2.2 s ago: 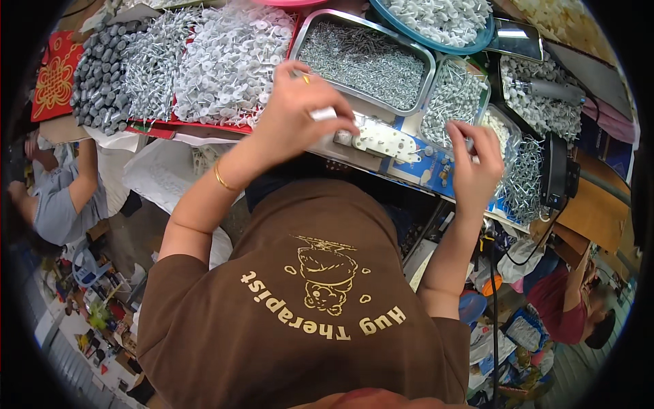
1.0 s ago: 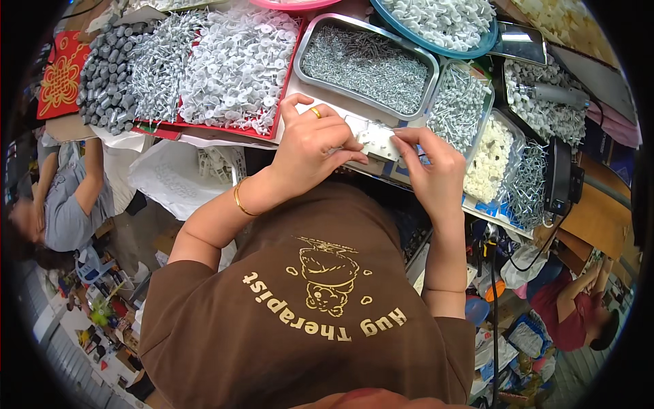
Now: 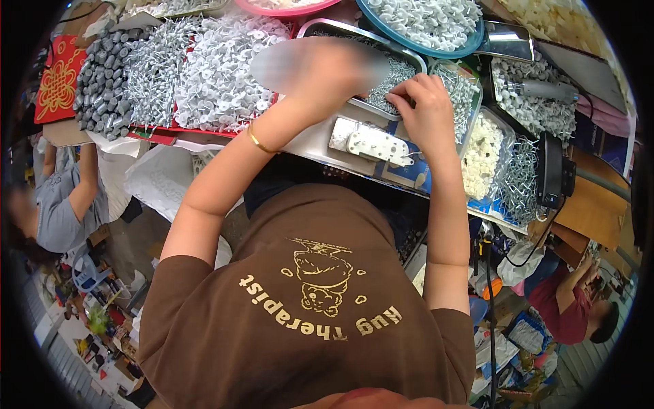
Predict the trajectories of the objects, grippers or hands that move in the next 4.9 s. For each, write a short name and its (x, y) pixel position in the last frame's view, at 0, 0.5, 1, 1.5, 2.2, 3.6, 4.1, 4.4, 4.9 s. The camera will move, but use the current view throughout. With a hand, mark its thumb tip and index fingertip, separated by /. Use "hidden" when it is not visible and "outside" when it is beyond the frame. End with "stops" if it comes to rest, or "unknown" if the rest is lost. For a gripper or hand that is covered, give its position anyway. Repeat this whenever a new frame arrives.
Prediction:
grey electric screwdriver: (550, 91) (550, 91) (550, 91) (574, 90) (491, 113) (514, 209) (504, 197) (501, 192) (496, 159)
white plastic gearbox: (378, 145) (378, 145) (378, 145) (378, 145) (393, 154) hidden (396, 155) stops
left hand: (365, 87)/(365, 82) (361, 103)/(354, 101) (348, 109)/(344, 106) (347, 115)/(342, 110) (389, 155)/(397, 149) (398, 173)/(399, 166) (395, 166)/(404, 144) (395, 164)/(403, 145) (387, 163)/(400, 136)
right hand: (394, 95)/(399, 92) (410, 141)/(414, 138) (492, 104)/(489, 97) (547, 78)/(582, 109) (516, 117)/(467, 99) (523, 204)/(464, 133) (503, 198)/(455, 132) (492, 188)/(450, 145) (483, 155)/(445, 125)

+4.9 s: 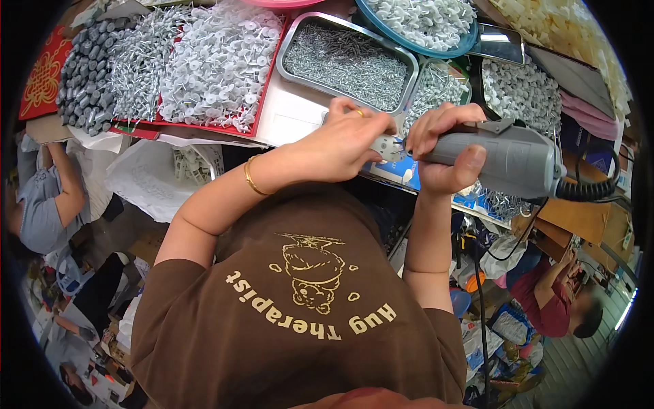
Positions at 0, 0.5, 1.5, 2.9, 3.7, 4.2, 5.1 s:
grey electric screwdriver: (496, 158) (471, 127) (481, 200) (555, 91) stops
white plastic gearbox: (384, 147) (366, 141) (366, 142) hidden hidden hidden hidden
white plastic gearbox base: hidden hidden hidden hidden outside (372, 143) (375, 143)
left hand: (375, 158)/(390, 132) (355, 157)/(350, 129) (358, 156)/(353, 128) (164, 138)/(164, 124) outside (353, 138)/(356, 130) (359, 145)/(366, 136)
right hand: (480, 154)/(439, 123) (444, 134)/(406, 101) (452, 184)/(411, 134) (494, 161)/(502, 160) (497, 161)/(505, 159) (502, 154)/(509, 142) (393, 160)/(391, 149)

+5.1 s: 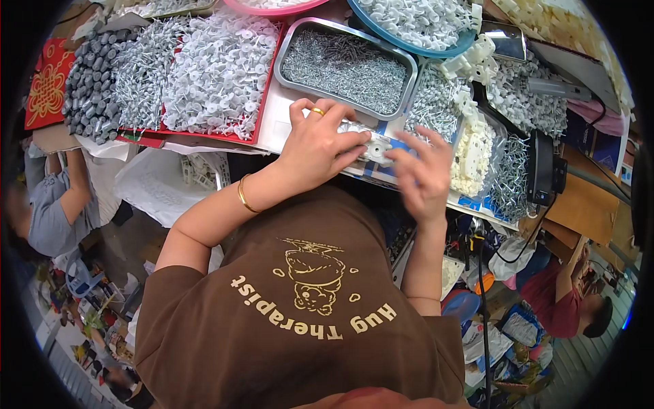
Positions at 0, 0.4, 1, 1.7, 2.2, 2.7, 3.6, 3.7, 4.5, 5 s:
white plastic gearbox base: (372, 148) (371, 150) (355, 145) (355, 145) (370, 148) (348, 144) (348, 144) (348, 144) (368, 148) (364, 145)
left hand: (360, 150)/(366, 140) (357, 148)/(365, 138) (242, 60)/(237, 57) (333, 124)/(338, 110) (355, 147)/(358, 140) (271, 5)/(266, 2) (325, 83)/(338, 77) (327, 86)/(339, 81) (355, 142)/(349, 135) (303, 61)/(307, 51)
right hand: (393, 164)/(391, 152) (361, 184)/(364, 173) (443, 132)/(445, 125) (380, 150)/(384, 148) (434, 61)/(439, 57) (438, 29)/(445, 27) (369, 87)/(371, 83) (368, 88)/(372, 84) (356, 74)/(363, 70) (369, 74)/(372, 67)

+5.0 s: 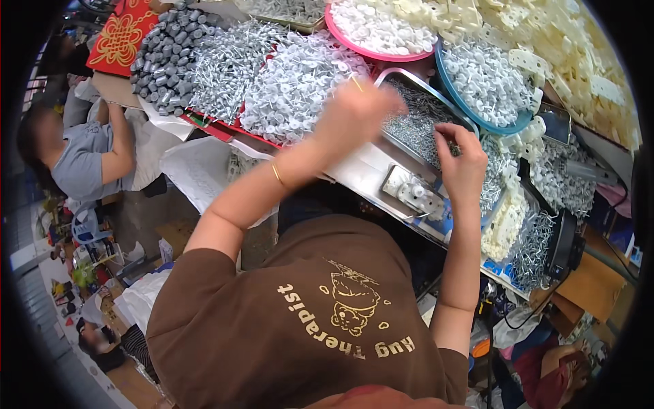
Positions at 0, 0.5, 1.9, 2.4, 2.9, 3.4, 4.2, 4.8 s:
left hand: (387, 107)/(391, 100) (287, 10)/(282, 4) (396, 198)/(399, 192) (265, 80)/(262, 68) (224, 68)/(220, 65) (213, 64)/(211, 55) (389, 185)/(402, 183) (396, 204)/(405, 203)
right hand: (438, 133)/(442, 128) (459, 149)/(465, 144) (416, 201)/(418, 189) (493, 169)/(498, 161) (526, 150)/(531, 153) (560, 176)/(554, 178) (419, 202)/(426, 197) (422, 199)/(427, 195)

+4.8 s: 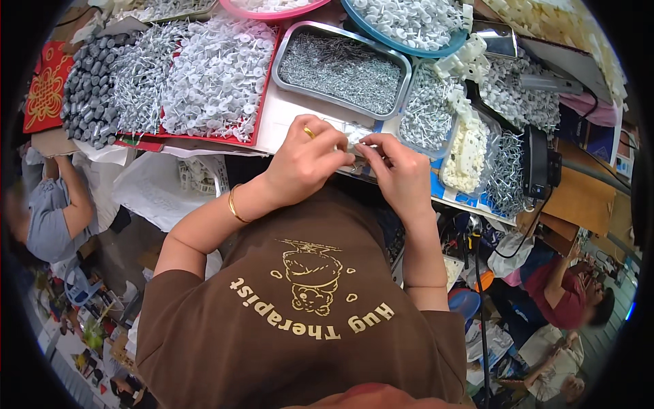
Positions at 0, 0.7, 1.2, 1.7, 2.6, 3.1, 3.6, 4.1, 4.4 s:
white plastic gearbox base: (356, 139) (362, 146) (362, 146) (375, 157) (379, 148) (363, 145) hidden hidden hidden
white perforated gearbox cover: hidden (478, 137) (486, 136) (449, 145) (402, 148) (434, 142) (358, 141) (359, 145) (363, 146)
left hand: (337, 159)/(346, 156) (120, 100)/(108, 100) (116, 96)/(107, 92) (378, 165)/(387, 144) (374, 159)/(385, 134) (354, 162)/(354, 125) (335, 148)/(332, 139) (347, 165)/(349, 126) (355, 163)/(352, 136)
right hand: (365, 148)/(370, 141) (498, 149)/(505, 150) (495, 140)/(498, 133) (450, 135)/(447, 131) (384, 146)/(392, 143) (428, 149)/(438, 140) (360, 155)/(369, 130) (364, 161)/(369, 133) (380, 164)/(387, 137)

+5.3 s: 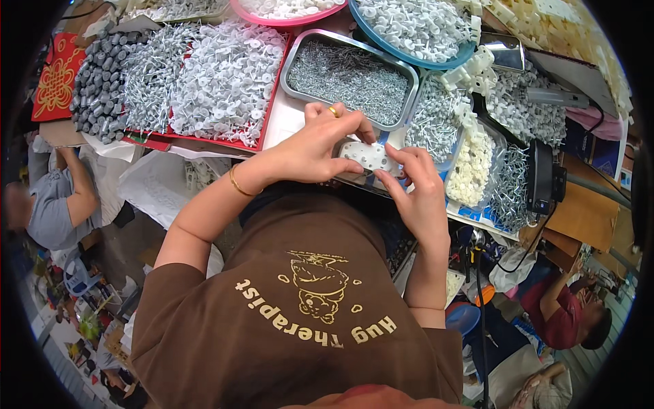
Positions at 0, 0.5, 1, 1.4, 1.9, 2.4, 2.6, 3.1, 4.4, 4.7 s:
left hand: (359, 173)/(366, 141) (358, 172)/(362, 137) (353, 173)/(364, 138) (355, 179)/(368, 139) (353, 173)/(360, 142) (342, 163)/(357, 143) (343, 162)/(357, 141) (363, 168)/(353, 142) (347, 165)/(355, 141) (348, 167)/(356, 142)
right hand: (382, 173)/(389, 146) (375, 173)/(386, 148) (380, 172)/(388, 145) (379, 173)/(388, 144) (374, 172)/(387, 150) (371, 185)/(384, 167) (360, 191)/(375, 177) (379, 179)/(388, 176) (416, 174)/(424, 175) (388, 171)/(398, 169)

